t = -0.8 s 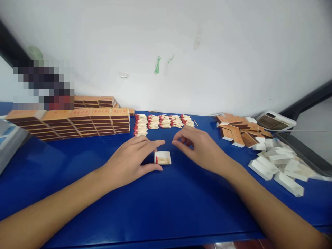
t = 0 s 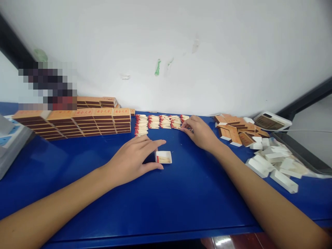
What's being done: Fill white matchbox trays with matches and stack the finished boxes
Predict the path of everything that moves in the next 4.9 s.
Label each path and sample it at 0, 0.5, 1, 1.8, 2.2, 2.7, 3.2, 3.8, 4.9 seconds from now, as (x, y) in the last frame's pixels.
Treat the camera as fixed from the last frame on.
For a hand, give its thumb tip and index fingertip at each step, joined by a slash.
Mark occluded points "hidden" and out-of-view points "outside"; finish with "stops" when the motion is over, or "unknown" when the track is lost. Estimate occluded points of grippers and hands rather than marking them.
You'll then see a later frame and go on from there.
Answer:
red-tipped match: hidden (178, 131) (179, 137) (176, 137) (174, 139) (163, 158) hidden hidden hidden
right hand: (183, 129)/(183, 130) (183, 131)/(184, 133) (186, 135)/(188, 139) (177, 140)/(178, 142) (178, 140)/(181, 143) (169, 154)/(170, 156) (176, 141)/(177, 142) (178, 136)/(181, 139) (166, 146)/(169, 148)

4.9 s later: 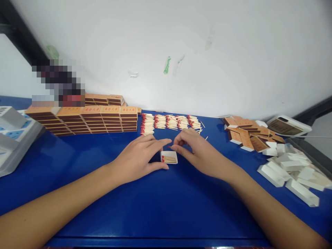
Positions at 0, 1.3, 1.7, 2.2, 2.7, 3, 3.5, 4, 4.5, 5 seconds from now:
red-tipped match: (200, 131) hidden (200, 134) (169, 151) (170, 156) hidden hidden hidden hidden hidden
red-tipped match: (206, 138) hidden hidden hidden hidden hidden (169, 156) hidden hidden hidden
red-tipped match: hidden hidden hidden hidden hidden hidden hidden (184, 132) (170, 155) hidden
right hand: (173, 146)/(176, 149) (191, 139)/(190, 141) (202, 133)/(203, 135) (174, 152)/(176, 155) (175, 156)/(175, 157) (192, 140)/(195, 142) (175, 153)/(178, 157) (189, 132)/(190, 133) (175, 151)/(178, 155) (199, 129)/(199, 130)

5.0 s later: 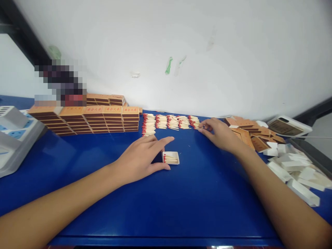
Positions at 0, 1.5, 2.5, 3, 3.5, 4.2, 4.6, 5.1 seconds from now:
red-tipped match: (198, 129) (170, 155) hidden hidden hidden hidden hidden hidden
red-tipped match: hidden (198, 131) (197, 131) (170, 155) (169, 156) hidden hidden hidden
red-tipped match: hidden hidden hidden hidden hidden (184, 130) (186, 133) (171, 156)
right hand: (200, 129)/(200, 130) (174, 154)/(174, 157) (200, 131)/(203, 135) (178, 154)/(176, 157) (173, 155)/(171, 157) (189, 129)/(191, 132) (188, 131)/(191, 135) (178, 153)/(178, 159)

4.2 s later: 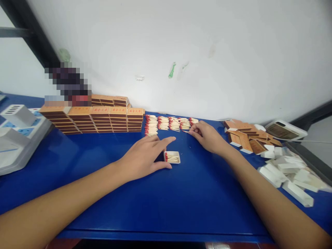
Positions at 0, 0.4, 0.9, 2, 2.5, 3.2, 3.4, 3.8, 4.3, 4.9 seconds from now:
red-tipped match: (186, 131) (187, 135) (173, 156) (171, 155) hidden hidden hidden hidden hidden hidden
red-tipped match: hidden hidden hidden hidden (177, 130) (177, 141) (179, 143) (172, 154) (172, 155) hidden
right hand: (190, 131)/(192, 134) (190, 133)/(192, 136) (180, 154)/(180, 159) (175, 156)/(174, 159) (181, 133)/(180, 132) (181, 140)/(182, 142) (182, 141)/(184, 145) (176, 153)/(179, 157) (176, 153)/(178, 157) (180, 136)/(179, 135)

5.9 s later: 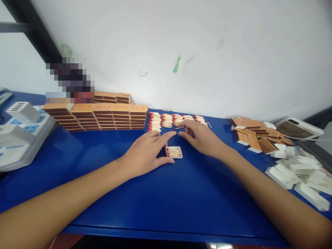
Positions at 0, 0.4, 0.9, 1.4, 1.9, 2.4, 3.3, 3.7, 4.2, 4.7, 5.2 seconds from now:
white matchbox tray: (174, 152) (171, 150) (164, 155) (153, 152) (152, 148) (153, 148) (153, 152) (153, 152) (154, 153) (154, 153) (152, 147)
red-tipped match: (179, 127) (172, 148) hidden hidden hidden hidden hidden hidden hidden hidden hidden
red-tipped match: hidden hidden (158, 133) (155, 137) (153, 146) (153, 146) hidden hidden hidden hidden hidden
left hand: (173, 161)/(175, 134) (171, 158)/(173, 133) (163, 162)/(164, 138) (153, 162)/(148, 151) (152, 156)/(148, 147) (151, 157)/(149, 147) (152, 159)/(144, 153) (152, 161)/(146, 153) (153, 162)/(149, 153) (153, 161)/(149, 152) (151, 157)/(148, 147)
right hand: (180, 133)/(178, 131) (175, 139)/(178, 143) (162, 135)/(163, 136) (160, 136)/(162, 139) (158, 146)/(159, 148) (158, 145)/(160, 149) (151, 154)/(152, 156) (151, 155)/(154, 158) (159, 137)/(158, 137) (159, 135)/(160, 138) (163, 137)/(163, 141)

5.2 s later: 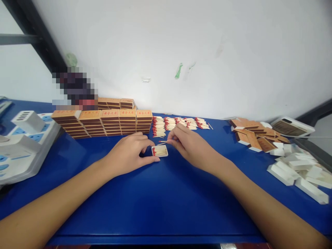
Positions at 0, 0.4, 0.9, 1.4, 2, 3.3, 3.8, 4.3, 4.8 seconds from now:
red-tipped match: (158, 137) (158, 137) (162, 137) (161, 150) (161, 150) (161, 149) (162, 151) (170, 148) (162, 151)
right hand: (170, 140)/(171, 144) (166, 144)/(166, 146) (167, 137)/(166, 138) (160, 145)/(161, 147) (162, 147)/(162, 147) (168, 148)/(169, 151) (169, 152)/(169, 155) (170, 143)/(176, 145) (163, 148)/(166, 151)

